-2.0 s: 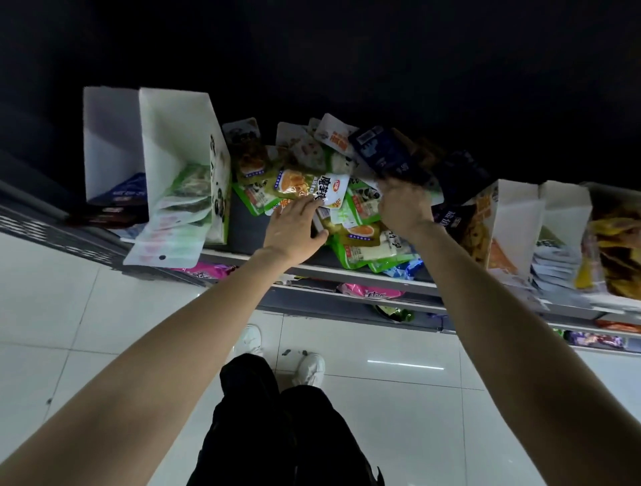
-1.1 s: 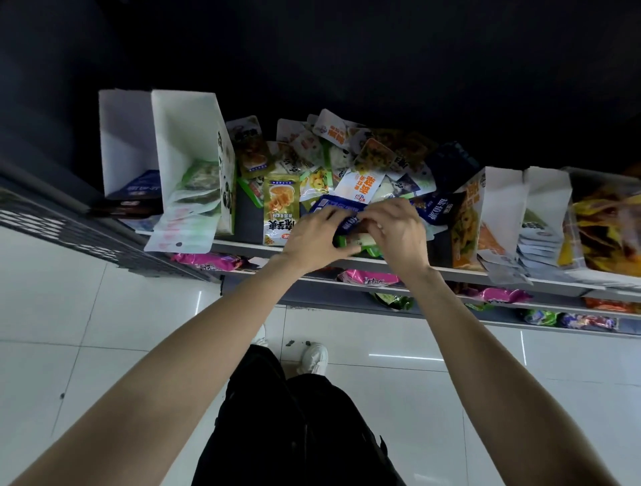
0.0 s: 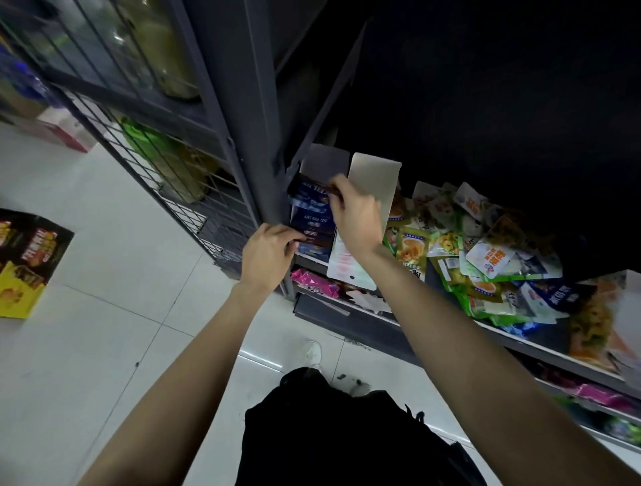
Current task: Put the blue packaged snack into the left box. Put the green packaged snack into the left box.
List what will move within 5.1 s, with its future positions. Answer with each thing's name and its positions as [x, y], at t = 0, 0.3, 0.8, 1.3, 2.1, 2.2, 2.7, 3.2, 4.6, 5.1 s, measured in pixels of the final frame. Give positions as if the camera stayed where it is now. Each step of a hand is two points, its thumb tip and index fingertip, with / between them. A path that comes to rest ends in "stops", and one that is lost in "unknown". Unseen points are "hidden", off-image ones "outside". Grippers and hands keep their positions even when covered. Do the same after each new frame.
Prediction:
blue snack packet: [312, 200] [313, 214] [315, 213] [323, 208] stops
green panda snack packet: hidden hidden hidden [489, 231] [475, 238] [470, 243] [437, 272] [439, 188] [372, 195] [362, 221]
left hand: [290, 246]/[300, 240] [291, 247]/[300, 241] [284, 250]/[300, 237] [431, 281]/[440, 269] [467, 262]/[456, 247] [455, 259]/[452, 245] [452, 257]/[470, 245] [394, 194]/[391, 180] [363, 232]/[371, 230] [353, 249]/[367, 244]
right hand: [338, 194]/[333, 186] [341, 209]/[330, 207] [320, 235]/[316, 223] [476, 294]/[469, 282] [484, 292]/[487, 266] [491, 293]/[493, 272] [450, 272]/[441, 240] [455, 191]/[453, 197] [398, 186]/[391, 178] [377, 227]/[365, 222]

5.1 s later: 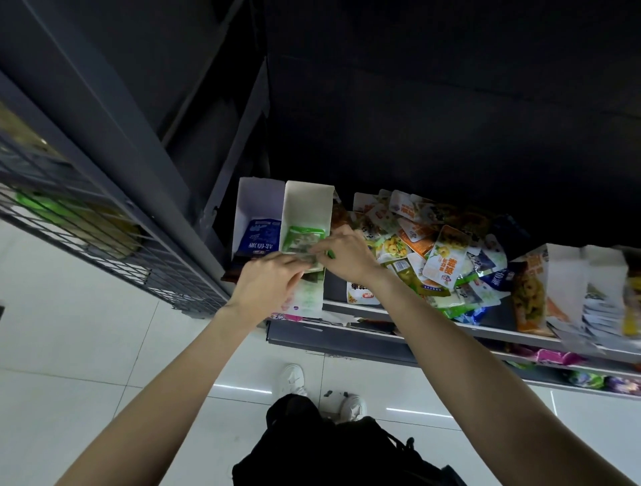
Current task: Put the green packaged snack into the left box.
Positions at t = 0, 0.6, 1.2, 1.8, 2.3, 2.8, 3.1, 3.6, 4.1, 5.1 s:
green panda snack packet: [451, 303] [444, 301] [469, 295] [404, 252] [320, 226] [306, 247] stops
green panda snack packet: hidden hidden hidden hidden hidden [467, 298] [467, 298] [468, 299] [498, 302] [325, 208]
left hand: [298, 278]/[310, 271] [407, 295]/[411, 281] [453, 290]/[443, 273] [352, 274]/[376, 255] [297, 271]/[302, 267] [312, 277]/[313, 264] [400, 300]/[399, 289] [425, 299]/[418, 280] [436, 294]/[423, 274] [305, 274]/[299, 249]
right hand: [319, 250]/[308, 246] [457, 310]/[461, 289] [481, 292]/[476, 296] [419, 238]/[422, 233] [335, 214]/[328, 202] [359, 268]/[342, 260] [449, 307]/[439, 296] [471, 305]/[472, 292] [499, 301]/[516, 288] [347, 204]/[357, 199]

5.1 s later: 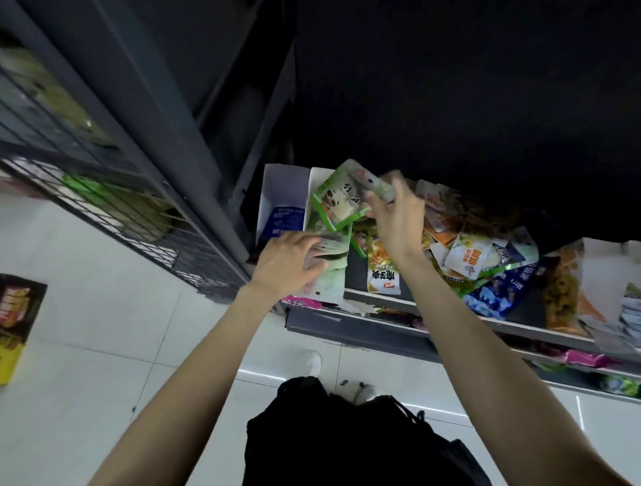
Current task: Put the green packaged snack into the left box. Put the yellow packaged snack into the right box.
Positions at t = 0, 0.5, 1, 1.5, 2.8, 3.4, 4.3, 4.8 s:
green panda snack packet: [348, 193] [326, 228] stops
yellow snack packet with white top: [383, 266] [383, 266] [378, 261] [413, 286] outside outside stops
yellow snack packet with white top: [361, 206] [361, 206] [361, 206] [361, 206] [361, 206] [361, 206] [378, 224] [396, 251]
left hand: [326, 259]/[320, 235] [315, 258]/[309, 254] [315, 256]/[317, 251] [409, 285]/[424, 256] [624, 301]/[617, 277] [505, 291]/[511, 288] [406, 273]/[393, 244] [402, 276]/[393, 237]
right hand: [371, 190]/[380, 185] [369, 238]/[359, 228] [371, 285]/[401, 264] [429, 281]/[433, 293] outside [574, 323]/[559, 299] [436, 286]/[440, 259] [435, 282]/[436, 261]

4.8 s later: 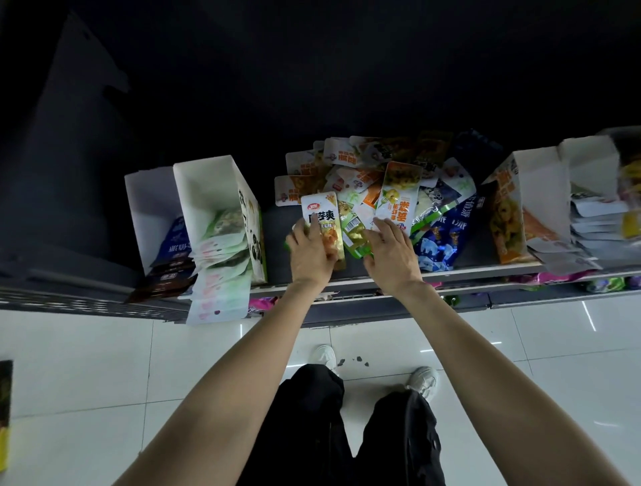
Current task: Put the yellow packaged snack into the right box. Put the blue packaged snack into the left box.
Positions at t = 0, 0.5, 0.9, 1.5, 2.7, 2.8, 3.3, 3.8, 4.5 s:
yellow snack packet with white top: [324, 226] [409, 243] outside [612, 183] [599, 194] stops
blue snack packet: [439, 246] [439, 246] [439, 246] [439, 246] [439, 246] [439, 246] [445, 247] [486, 224] [252, 245]
left hand: [335, 253]/[312, 213] [376, 257]/[385, 224] [592, 208]/[611, 179] [577, 199]/[553, 179] [427, 244]/[413, 232] [426, 248]/[406, 238] [437, 245]/[424, 236] [509, 269]/[501, 267] [220, 269]/[217, 266]
right hand: [368, 250]/[366, 226] [427, 235]/[452, 193] outside outside/[629, 165] [464, 256]/[444, 235] [454, 261]/[438, 242] [462, 252]/[450, 232] [485, 236]/[494, 224] [258, 240]/[243, 198]

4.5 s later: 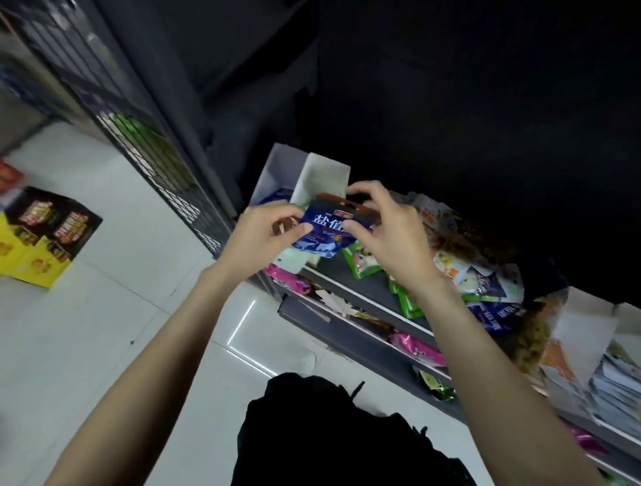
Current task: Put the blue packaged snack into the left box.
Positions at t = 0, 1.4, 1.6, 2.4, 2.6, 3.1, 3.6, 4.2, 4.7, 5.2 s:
blue snack packet: [334, 224] [273, 198] [273, 198] [273, 198] [273, 198] [273, 198] hidden hidden hidden hidden
blue snack packet: [495, 315] [495, 315] [495, 315] [457, 318] [474, 318] [387, 276] [287, 189] [270, 189] [270, 198] [274, 194]
green panda snack packet: [362, 259] [362, 259] [362, 259] [362, 259] [362, 259] [362, 259] [362, 259] [362, 259] [362, 259] [376, 241]
left hand: [309, 225]/[308, 223] [252, 217]/[253, 221] [338, 267]/[339, 266] [424, 319]/[426, 296] [429, 317]/[425, 295] [364, 283]/[367, 270] [258, 192]/[257, 167] [242, 235]/[248, 230] [238, 232]/[247, 225] [368, 259]/[372, 242]
right hand: [344, 220]/[351, 192] [317, 241]/[311, 233] [393, 307]/[385, 298] [482, 337]/[488, 314] [497, 338]/[497, 320] [409, 280]/[448, 257] [305, 186]/[309, 196] [279, 201]/[268, 190] [279, 198]/[271, 188] [413, 301]/[413, 281]

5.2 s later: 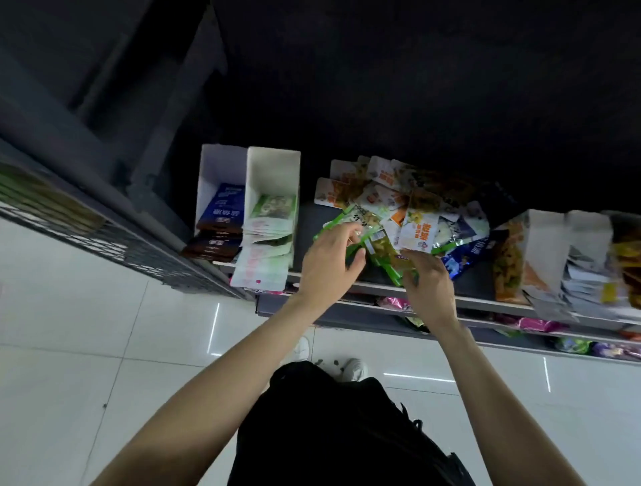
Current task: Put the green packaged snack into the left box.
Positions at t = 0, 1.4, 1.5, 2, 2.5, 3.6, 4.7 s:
green panda snack packet: [351, 222] [355, 235] [339, 218] [292, 182] [272, 215] stops
orange and white snack packet: [420, 222] [420, 222] [420, 222] [420, 222] [420, 222] [415, 253] [574, 296]
left hand: [360, 250]/[358, 232] [335, 256]/[333, 215] [312, 228]/[304, 194] [260, 234]/[239, 203] [256, 237]/[245, 211] [409, 264]/[405, 225] [568, 271]/[577, 261]
right hand: [409, 273]/[403, 253] [385, 225]/[385, 211] [371, 210]/[366, 210] [309, 186]/[297, 174] [286, 218]/[278, 202] [441, 241]/[457, 258] [627, 333]/[618, 315]

